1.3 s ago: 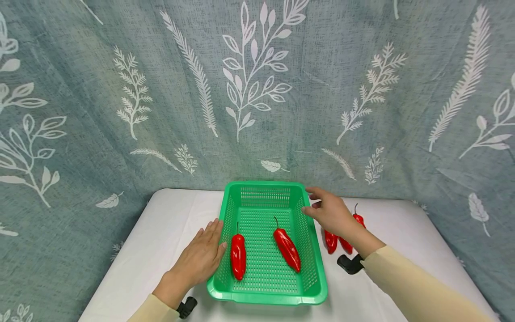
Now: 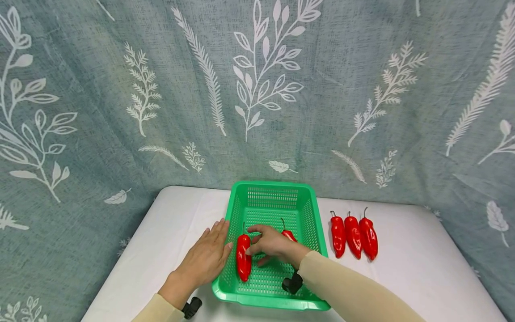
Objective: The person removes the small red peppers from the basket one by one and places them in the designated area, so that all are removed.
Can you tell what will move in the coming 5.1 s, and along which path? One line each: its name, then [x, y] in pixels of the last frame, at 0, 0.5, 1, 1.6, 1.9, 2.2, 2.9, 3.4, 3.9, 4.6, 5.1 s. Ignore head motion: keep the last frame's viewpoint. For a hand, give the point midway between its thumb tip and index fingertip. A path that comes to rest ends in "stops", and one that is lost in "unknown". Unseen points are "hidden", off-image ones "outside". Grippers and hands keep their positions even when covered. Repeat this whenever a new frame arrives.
small red pepper: [244, 258] [242, 263] [244, 249] [252, 240] [256, 236] [259, 233] [266, 230] [269, 228] [272, 226] [277, 227] [278, 226]
right hand: [252, 239] [249, 242] [248, 234] [255, 223] [258, 221] [261, 218] [268, 214] [271, 212] [274, 210] [279, 210] [281, 209]

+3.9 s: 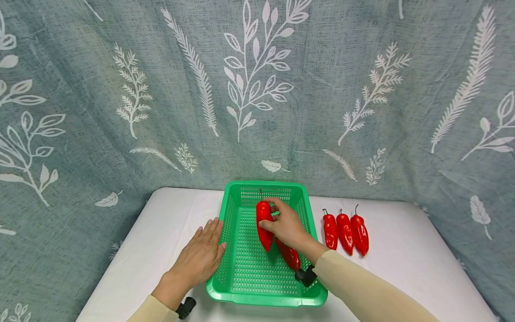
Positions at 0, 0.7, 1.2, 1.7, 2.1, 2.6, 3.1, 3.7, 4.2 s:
small red pepper: [265, 225] [270, 226] [271, 225] [273, 224] [275, 222] [280, 220] [292, 216] [311, 212] [330, 213]
right hand: [267, 209] [272, 209] [274, 208] [276, 206] [278, 204] [283, 202] [296, 199] [315, 195] [332, 196]

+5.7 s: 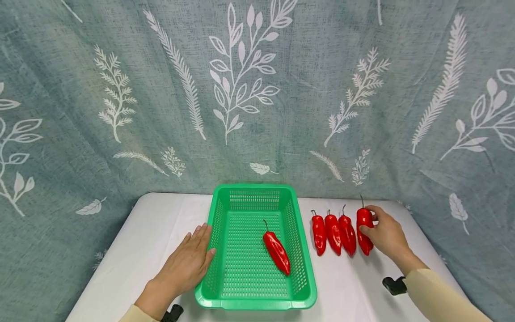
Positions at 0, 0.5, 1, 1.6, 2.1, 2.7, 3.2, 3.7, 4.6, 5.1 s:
small red pepper: [365, 231] [367, 234] [364, 235] [364, 237] [363, 236] [362, 234] [362, 233] [354, 235] stops
right hand: [366, 217] [368, 220] [365, 222] [367, 223] [366, 224] [364, 224] [365, 224] [366, 222] [331, 204] [289, 205]

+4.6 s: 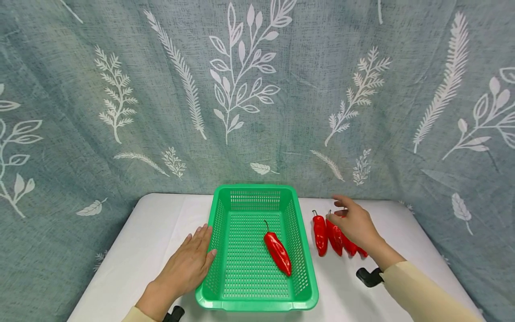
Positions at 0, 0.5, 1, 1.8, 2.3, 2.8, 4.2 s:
small red pepper: [278, 253] [278, 253] [278, 253] [273, 257] [272, 256] [266, 259] [255, 227]
right hand: [332, 204] [290, 205] [271, 220] [263, 236] [266, 241] [259, 247] [255, 212]

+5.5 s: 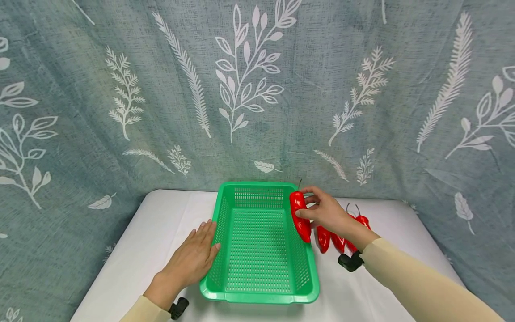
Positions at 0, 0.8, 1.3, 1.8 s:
small red pepper: [300, 216] [364, 220] [382, 229] hidden
right hand: [302, 199] [363, 205] [383, 216] unknown

